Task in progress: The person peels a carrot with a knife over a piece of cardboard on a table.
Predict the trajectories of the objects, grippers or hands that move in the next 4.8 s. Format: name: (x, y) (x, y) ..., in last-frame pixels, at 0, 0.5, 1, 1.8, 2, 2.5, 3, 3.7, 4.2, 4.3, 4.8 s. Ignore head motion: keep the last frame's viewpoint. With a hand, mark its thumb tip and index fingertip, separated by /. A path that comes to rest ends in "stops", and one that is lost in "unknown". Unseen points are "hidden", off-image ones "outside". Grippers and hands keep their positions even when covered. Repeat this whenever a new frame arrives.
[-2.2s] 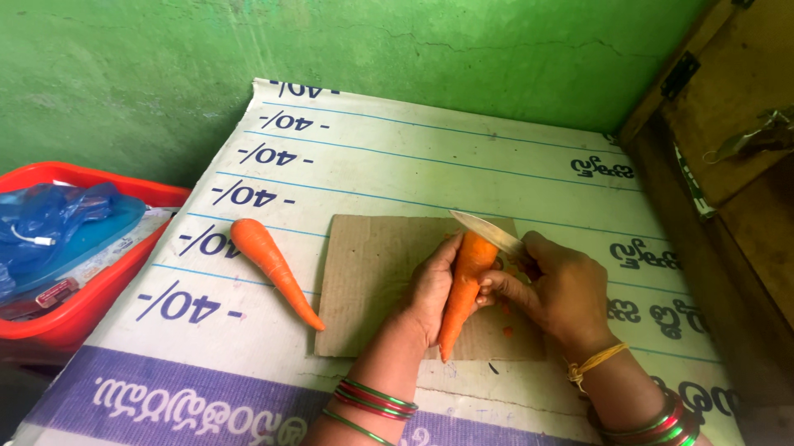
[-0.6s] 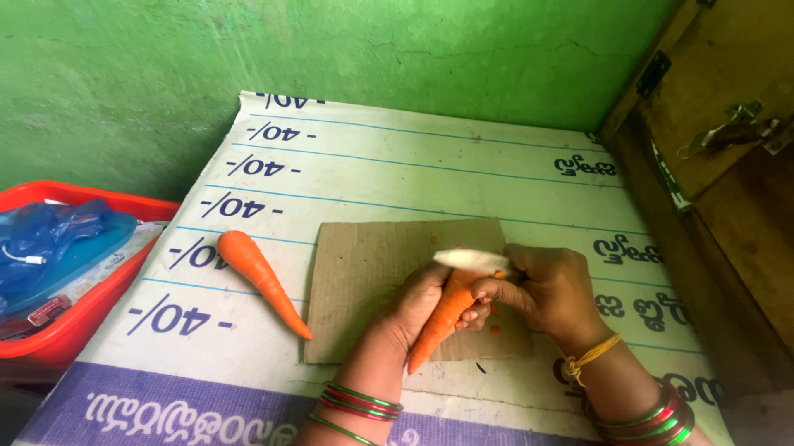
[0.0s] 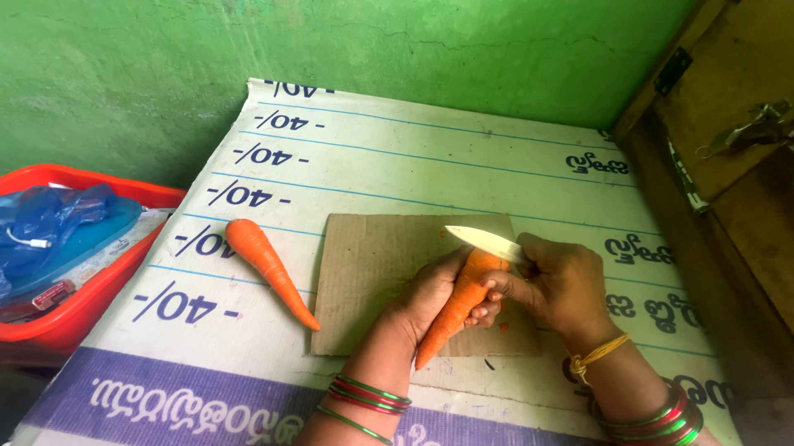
orange carrot: (465, 299) (452, 291) (446, 283) (456, 303) (453, 295) (458, 294) (460, 303) (431, 275) (468, 288) (468, 288) (459, 300)
kitchen knife: (501, 248) (495, 259) (503, 233) (479, 250) (468, 264) (486, 236) (482, 243) (501, 230) (497, 229) (496, 230) (479, 243)
left hand: (473, 242)/(485, 286) (449, 227)/(486, 259) (440, 230)/(475, 257) (457, 236)/(491, 270) (456, 238)/(474, 260) (458, 233)/(485, 255) (466, 239)/(484, 259) (413, 222)/(449, 239) (460, 233)/(493, 249) (460, 235)/(494, 249) (457, 237)/(481, 254)
right hand: (481, 278)/(532, 277) (477, 290)/(514, 275) (475, 279)/(532, 269) (464, 288)/(514, 277) (464, 282)/(496, 277) (459, 290)/(512, 266) (461, 277)/(503, 276) (495, 246)/(523, 254) (465, 282)/(517, 265) (464, 282)/(518, 265) (464, 276)/(501, 271)

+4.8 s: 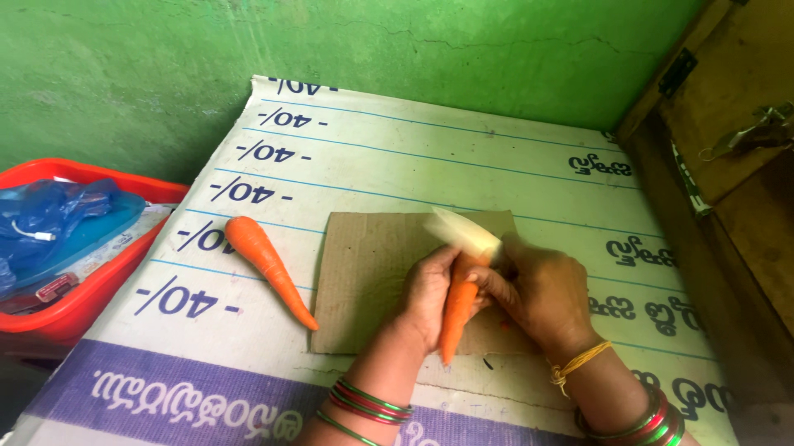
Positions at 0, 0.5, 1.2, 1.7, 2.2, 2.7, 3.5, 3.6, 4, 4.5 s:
orange carrot: (460, 299) (453, 279) (457, 285) (460, 288) (457, 283) (441, 261) (464, 283) (465, 285) (456, 271) (344, 252)
kitchen knife: (481, 242) (487, 240) (478, 239) (473, 244) (470, 267) (489, 246) (488, 242) (488, 243) (475, 270) (523, 240)
left hand: (459, 235)/(482, 253) (439, 225)/(471, 228) (450, 229)/(481, 242) (453, 237)/(478, 244) (450, 216)/(480, 239) (424, 216)/(450, 225) (458, 232)/(481, 246) (461, 234)/(479, 248) (442, 219)/(473, 230) (335, 212)/(321, 223)
right hand: (465, 274)/(503, 271) (481, 256)/(514, 269) (491, 245)/(508, 267) (487, 248)/(496, 276) (464, 283)/(486, 276) (497, 265)/(510, 253) (466, 281)/(510, 275) (467, 281)/(512, 278) (463, 293)/(493, 280) (515, 256)/(541, 238)

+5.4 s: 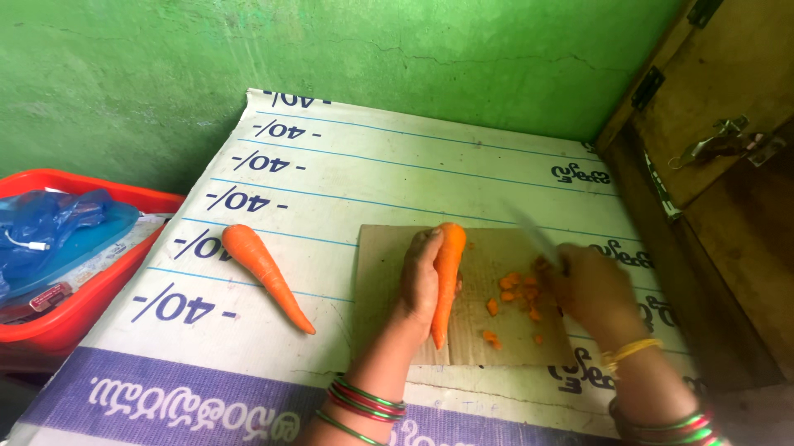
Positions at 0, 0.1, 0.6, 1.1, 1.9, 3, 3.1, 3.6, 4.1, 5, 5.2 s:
orange carrot: (447, 280) (446, 279) (436, 277) (434, 276) (461, 289) (469, 294) (471, 294) (466, 295) (465, 300) (450, 291) (447, 287)
kitchen knife: (543, 245) (515, 258) (527, 242) (508, 290) (503, 230) (498, 232) (497, 232) (479, 251) (494, 233) (451, 277) (481, 245)
left hand: (437, 228)/(451, 235) (431, 233)/(448, 238) (419, 233)/(445, 246) (415, 234)/(441, 243) (452, 239)/(483, 251) (463, 248)/(476, 258) (464, 253)/(484, 256) (455, 245)/(484, 248) (456, 243)/(489, 259) (437, 239)/(461, 251) (429, 239)/(465, 246)
right hand: (536, 263)/(551, 278) (514, 280)/(526, 292) (522, 273)/(520, 282) (499, 314)/(497, 320) (494, 248)/(517, 266) (467, 263)/(515, 285) (471, 256)/(516, 282) (467, 267)/(501, 276) (459, 278)/(517, 273) (453, 291)/(475, 282) (483, 259)/(512, 272)

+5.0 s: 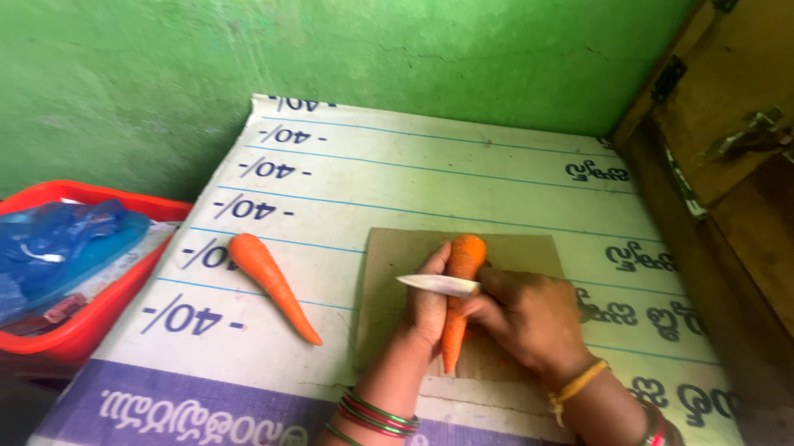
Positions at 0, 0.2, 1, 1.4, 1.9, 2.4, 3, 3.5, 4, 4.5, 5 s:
kitchen knife: (457, 287) (488, 253) (474, 261) (522, 244) (496, 247) (485, 253) (477, 268) (512, 243) (490, 249) (471, 267) (469, 278)
left hand: (443, 245)/(468, 258) (435, 246)/(472, 253) (457, 255)/(484, 268) (452, 244)/(484, 261) (461, 248)/(489, 266) (462, 251)/(485, 271) (465, 258)/(485, 273) (434, 235)/(465, 258) (446, 246)/(480, 264) (449, 249)/(480, 259) (440, 246)/(470, 253)
right hand: (458, 303)/(482, 292) (489, 268)/(521, 280) (465, 288)/(496, 276) (494, 278)/(553, 285) (487, 265)/(522, 280) (484, 270)/(507, 284) (474, 279)/(509, 297) (514, 268)/(533, 262) (472, 307)/(521, 282) (462, 306)/(493, 280) (467, 313)/(493, 292)

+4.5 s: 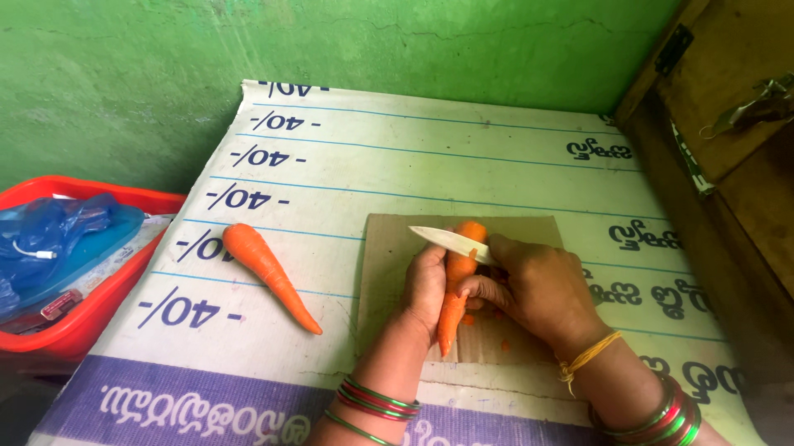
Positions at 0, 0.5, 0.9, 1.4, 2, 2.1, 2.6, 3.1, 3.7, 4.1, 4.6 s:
kitchen knife: (468, 248) (465, 259) (491, 229) (470, 236) (467, 250) (454, 272) (495, 228) (505, 213) (498, 236) (492, 247) (486, 241)
left hand: (445, 231)/(478, 241) (437, 228)/(467, 235) (434, 216)/(477, 238) (445, 224)/(478, 240) (442, 235)/(471, 241) (439, 223)/(471, 235) (429, 217)/(463, 234) (448, 226)/(481, 235) (455, 223)/(485, 254) (459, 230)/(486, 250) (445, 228)/(482, 236)
right hand: (459, 288)/(490, 260) (464, 295)/(491, 272) (476, 265)/(518, 251) (486, 245)/(495, 258) (459, 285)/(494, 270) (452, 290)/(472, 281) (501, 245)/(515, 249) (522, 228)/(523, 229) (473, 272)/(525, 268) (475, 269)/(515, 277) (464, 280)/(517, 270)

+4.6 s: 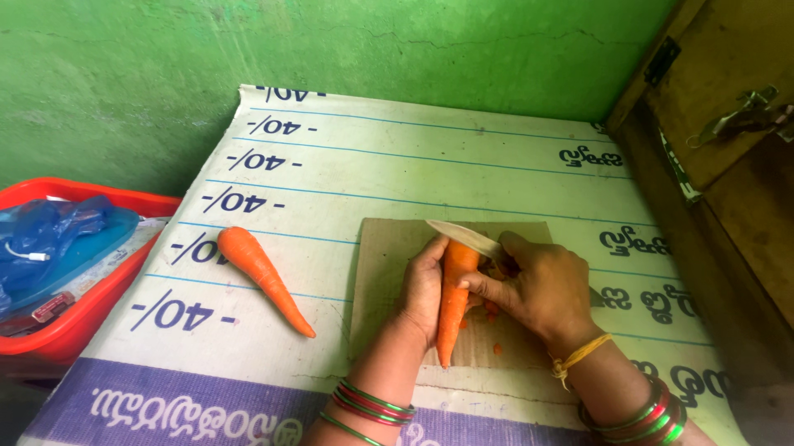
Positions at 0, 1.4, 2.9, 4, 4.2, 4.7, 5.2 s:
orange carrot: (454, 296) (452, 281) (446, 278) (476, 292) (470, 298) (469, 289) (469, 286)
kitchen knife: (481, 244) (483, 230) (489, 240) (511, 232) (501, 247) (508, 229) (487, 247)
left hand: (440, 231)/(478, 239) (444, 231)/(471, 243) (433, 220)/(465, 236) (476, 237)/(499, 276) (485, 252)/(502, 277) (461, 228)/(492, 268) (454, 235)/(489, 250)
right hand: (459, 283)/(512, 273) (497, 243)/(503, 240) (499, 246)/(518, 263) (484, 263)/(532, 263) (479, 267)/(536, 276) (476, 272)/(533, 265) (465, 277)/(518, 273)

